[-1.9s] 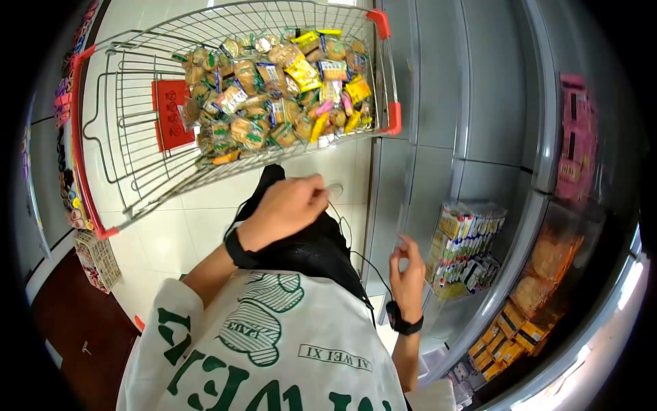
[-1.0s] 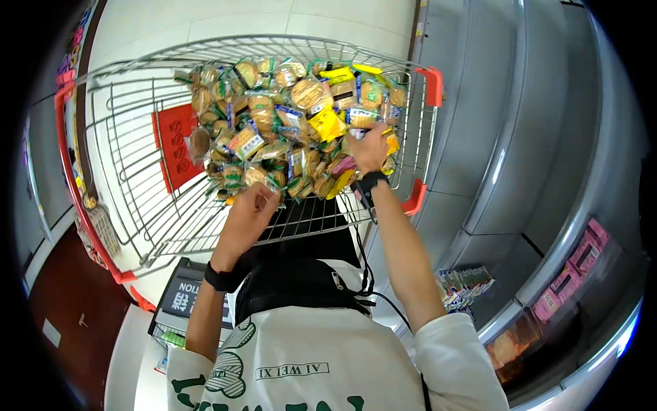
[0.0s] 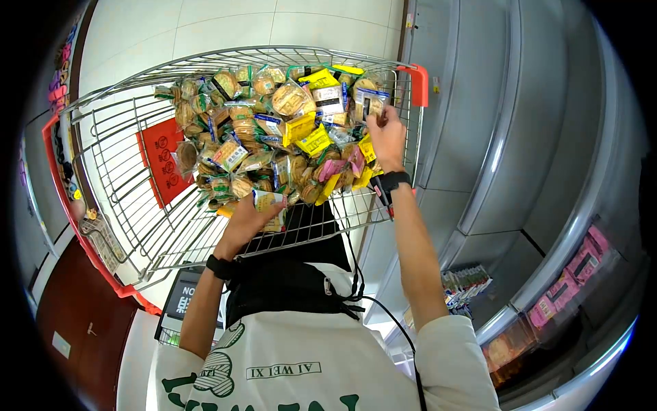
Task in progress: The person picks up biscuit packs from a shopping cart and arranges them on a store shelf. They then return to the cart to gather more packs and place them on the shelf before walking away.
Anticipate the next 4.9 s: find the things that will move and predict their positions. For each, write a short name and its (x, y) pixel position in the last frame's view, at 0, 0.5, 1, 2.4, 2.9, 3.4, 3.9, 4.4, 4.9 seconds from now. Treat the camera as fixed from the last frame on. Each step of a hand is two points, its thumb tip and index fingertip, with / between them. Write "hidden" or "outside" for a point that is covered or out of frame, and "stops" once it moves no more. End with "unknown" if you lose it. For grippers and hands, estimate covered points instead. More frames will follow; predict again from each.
blue-and-white edged biscuit pack: (269, 208) (271, 193) (274, 206) (268, 210) (267, 204) (280, 216) (288, 215) (257, 221) (249, 219)
clear cracker pack with black stripe: (371, 105) (296, 166) stops
small yellow-and-white snack pack: hidden hidden hidden hidden (356, 156) (356, 194) (309, 206) (273, 205) (263, 204)
clear pack of golden biscuits: hidden hidden hidden hidden hidden (353, 140) (353, 140) (358, 134) (363, 128)
left hand: (282, 201)/(278, 202) (282, 191)/(276, 187) (287, 207)/(277, 200) (279, 209)/(274, 202) (280, 201)/(277, 195) (293, 211)/(293, 190) (319, 218)/(310, 209) (276, 210)/(275, 206) (267, 209)/(267, 204)
right hand: (372, 112)/(380, 105) (309, 159)/(310, 155) (316, 106)/(325, 109) (331, 143)/(350, 121) (354, 162)/(352, 152) (364, 190)/(353, 176) (330, 183)/(316, 166) (332, 138)/(351, 125) (360, 125)/(368, 134)

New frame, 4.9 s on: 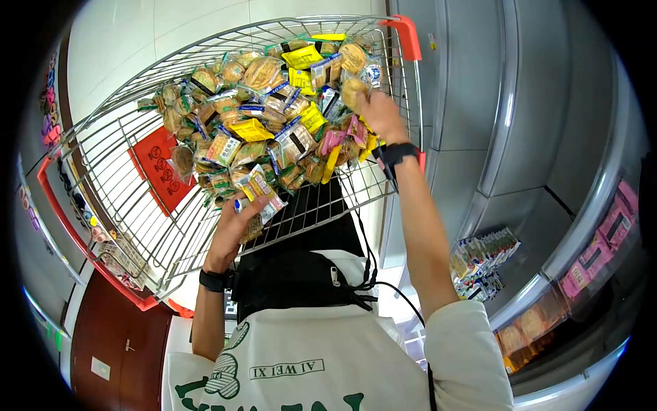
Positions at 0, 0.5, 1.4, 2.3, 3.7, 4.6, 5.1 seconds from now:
blue-and-white edged biscuit pack: (246, 212) (243, 216) (251, 182) (221, 217) (221, 286) (456, 323) (469, 308)
small yellow-and-white snack pack: (260, 193) (260, 198) (263, 167) (263, 163) (287, 350) (440, 350) (416, 344)
blue-and-white edged biscuit pack: hidden hidden (346, 141) (222, 215) (223, 287) (456, 323) (469, 309)
clear pack of golden biscuits: (354, 94) (295, 141) (295, 141) (295, 141) hidden hidden hidden
left hand: (263, 198)/(265, 193) (260, 200)/(261, 197) (267, 169)/(267, 168) (227, 217)/(223, 186) (225, 294)/(230, 269) (448, 326)/(464, 319) (470, 307)/(487, 304)
right hand: (352, 92)/(364, 100) (333, 101)/(335, 87) (353, 150)/(341, 133) (311, 194)/(311, 192) (290, 346)/(290, 332) (431, 344)/(434, 340) (413, 342)/(414, 332)

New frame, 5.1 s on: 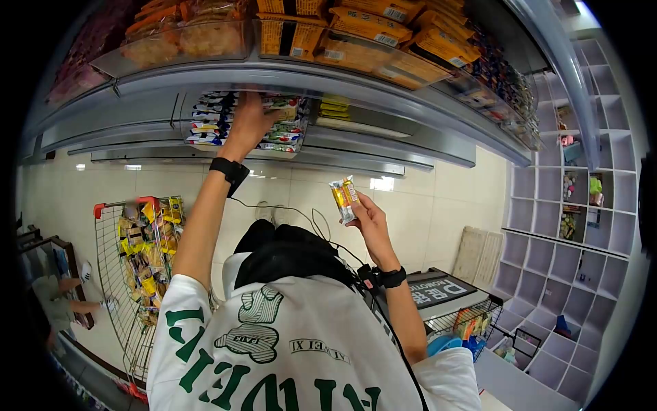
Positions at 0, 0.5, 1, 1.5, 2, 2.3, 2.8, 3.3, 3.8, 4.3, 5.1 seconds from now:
blue-and-white edged biscuit pack: (279, 106) (279, 110) (264, 119) (269, 123) (272, 124) (278, 110) (279, 104) (279, 99) (278, 104) (273, 114) hidden
small yellow-and-white snack pack: (346, 198) (450, 210) hidden hidden hidden hidden hidden hidden hidden hidden hidden
blue-and-white edged biscuit pack: (281, 106) (281, 111) (267, 119) (271, 123) (274, 124) (280, 110) (282, 104) (282, 99) (281, 103) (277, 112) hidden
left hand: (278, 104)/(263, 78) (285, 112)/(265, 87) (269, 114)/(252, 97) (274, 115)/(259, 99) (274, 116)/(266, 118) (288, 109)/(256, 96) (286, 107)/(249, 97) (285, 109)/(265, 104) (291, 114)/(254, 101) (282, 126)/(240, 105) (256, 189)/(254, 185)
right hand: (352, 200)/(346, 190) (452, 220)/(455, 204) (543, 109)/(544, 102) (522, 82)/(523, 73) (510, 83)/(507, 70) (512, 74)/(500, 62) (496, 64)/(488, 54) (502, 71)/(496, 58) (512, 81)/(509, 66) (512, 105)/(516, 85) (533, 118)/(534, 98)

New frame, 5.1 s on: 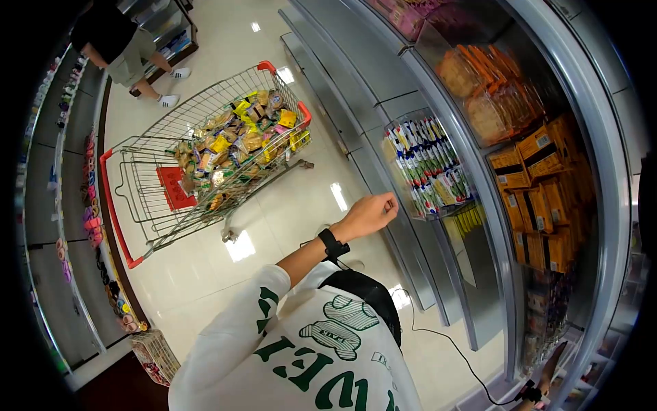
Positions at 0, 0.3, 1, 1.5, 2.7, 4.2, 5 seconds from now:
left hand: (395, 208)/(393, 205) (400, 198)/(395, 196) (366, 197)/(368, 195) (348, 180)/(345, 179) (428, 146)/(421, 150) (229, 169)/(227, 174) (198, 200)/(195, 205)
right hand: (548, 348)/(560, 337) (552, 350)/(562, 340) (441, 276)/(441, 266) (390, 205)/(386, 201) (442, 191)/(445, 190) (390, 191)/(397, 175) (275, 141)/(275, 137)

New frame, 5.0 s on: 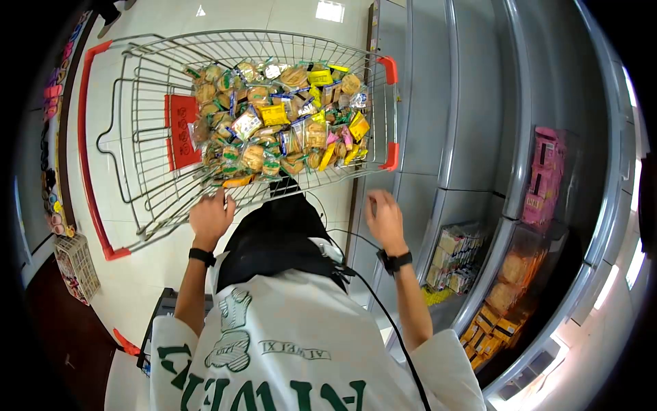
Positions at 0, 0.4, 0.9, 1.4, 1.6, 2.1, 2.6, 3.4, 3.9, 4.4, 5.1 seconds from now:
wire shopping cart with red handle: (246, 128) (246, 128) (246, 128) (246, 128) (246, 128) (246, 128) (246, 128) (246, 128) (246, 125) (232, 127) (237, 127)
yellow snack packet: (326, 156) (326, 156) (326, 156) (326, 156) (326, 156) (325, 160) (325, 166) (330, 118) (330, 116) (338, 112) (338, 112)
left hand: (228, 194)/(220, 195) (227, 194)/(222, 201) (226, 194)/(221, 201) (226, 193)/(221, 200) (226, 193)/(222, 199) (227, 193)/(221, 200) (227, 193)/(222, 199) (226, 194)/(221, 200) (229, 193)/(221, 199) (233, 198)/(222, 199) (226, 213)/(224, 203)
right hand: (371, 198)/(372, 192) (359, 128)/(361, 116) (350, 127)/(365, 107) (335, 155)/(342, 147) (337, 142)/(342, 142) (325, 142)/(331, 153) (319, 155)/(332, 155) (330, 124)/(338, 108) (328, 125)/(341, 102) (296, 180)/(304, 160) (279, 227)/(282, 195)

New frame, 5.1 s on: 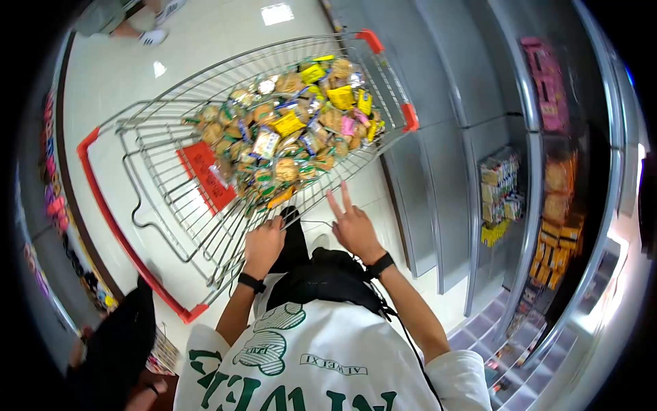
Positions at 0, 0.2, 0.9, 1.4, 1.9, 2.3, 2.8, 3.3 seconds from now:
wire shopping cart with red handle: (257, 149) (257, 145) (257, 142) (256, 133) (271, 125) (291, 120) stops
left hand: (283, 229)/(278, 221) (283, 229)/(279, 219) (281, 229)/(279, 218) (277, 229)/(276, 217) (282, 219)/(274, 204) (410, 260)/(415, 250) (461, 339)/(462, 338) (464, 341)/(465, 337)
right hand: (339, 221)/(330, 191) (333, 236)/(325, 206) (347, 279)/(346, 270) (380, 318)/(378, 315) (405, 335)/(402, 333) (420, 352)/(421, 350) (434, 369)/(433, 371) (463, 360)/(464, 360)

